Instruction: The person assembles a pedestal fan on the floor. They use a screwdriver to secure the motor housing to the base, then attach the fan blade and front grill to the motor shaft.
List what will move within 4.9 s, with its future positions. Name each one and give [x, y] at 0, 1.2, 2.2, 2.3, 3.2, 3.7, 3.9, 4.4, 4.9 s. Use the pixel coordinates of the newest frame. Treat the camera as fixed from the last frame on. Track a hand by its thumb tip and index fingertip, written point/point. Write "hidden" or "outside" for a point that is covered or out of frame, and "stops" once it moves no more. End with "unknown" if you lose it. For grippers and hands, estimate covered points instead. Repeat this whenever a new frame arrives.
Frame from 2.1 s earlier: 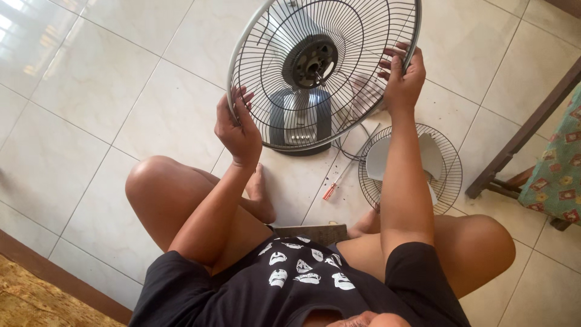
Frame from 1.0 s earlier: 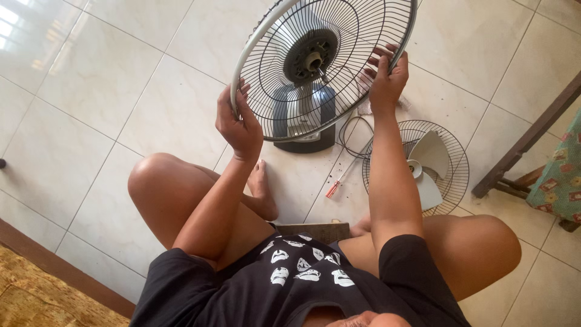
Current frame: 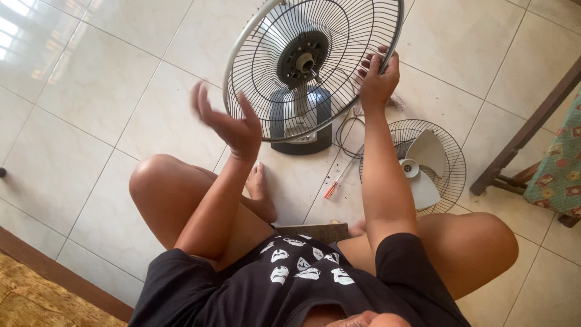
wire fan grille with gray rim and black hub: [307, 56] [292, 63] [315, 65] [316, 66] [317, 56] stops
gray plastic lock nut: hidden hidden hidden hidden [322, 79] [318, 64] stops
left hand: [240, 99]/[219, 93] [310, 84]/[299, 55] [328, 117]/[314, 77] [328, 117]/[314, 78] [302, 95]/[298, 70] [304, 93]/[296, 70] [305, 94]/[299, 70] [310, 98]/[302, 70] [311, 99]/[302, 71]
right hand: [376, 57]/[377, 49] [408, 101]/[408, 101] [354, 102]/[355, 92] [361, 100]/[363, 90] [315, 88]/[330, 70] [312, 77]/[331, 56] [310, 73]/[327, 53] [306, 75]/[322, 53] [307, 76]/[317, 56]

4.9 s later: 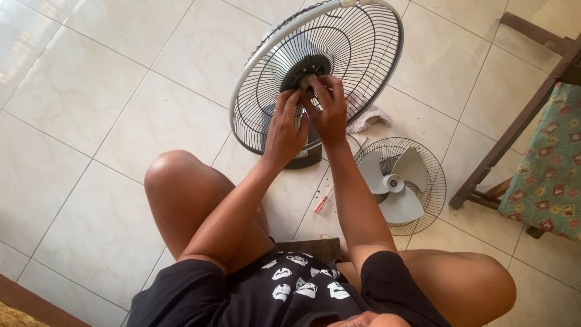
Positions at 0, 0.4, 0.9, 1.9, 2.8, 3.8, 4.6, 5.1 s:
right hand: [300, 95]/[311, 77] [300, 96]/[326, 75] [303, 90]/[317, 76] [304, 96]/[316, 72] [300, 95]/[315, 72] [303, 91]/[317, 78] [307, 95]/[322, 75] [306, 94]/[322, 80]

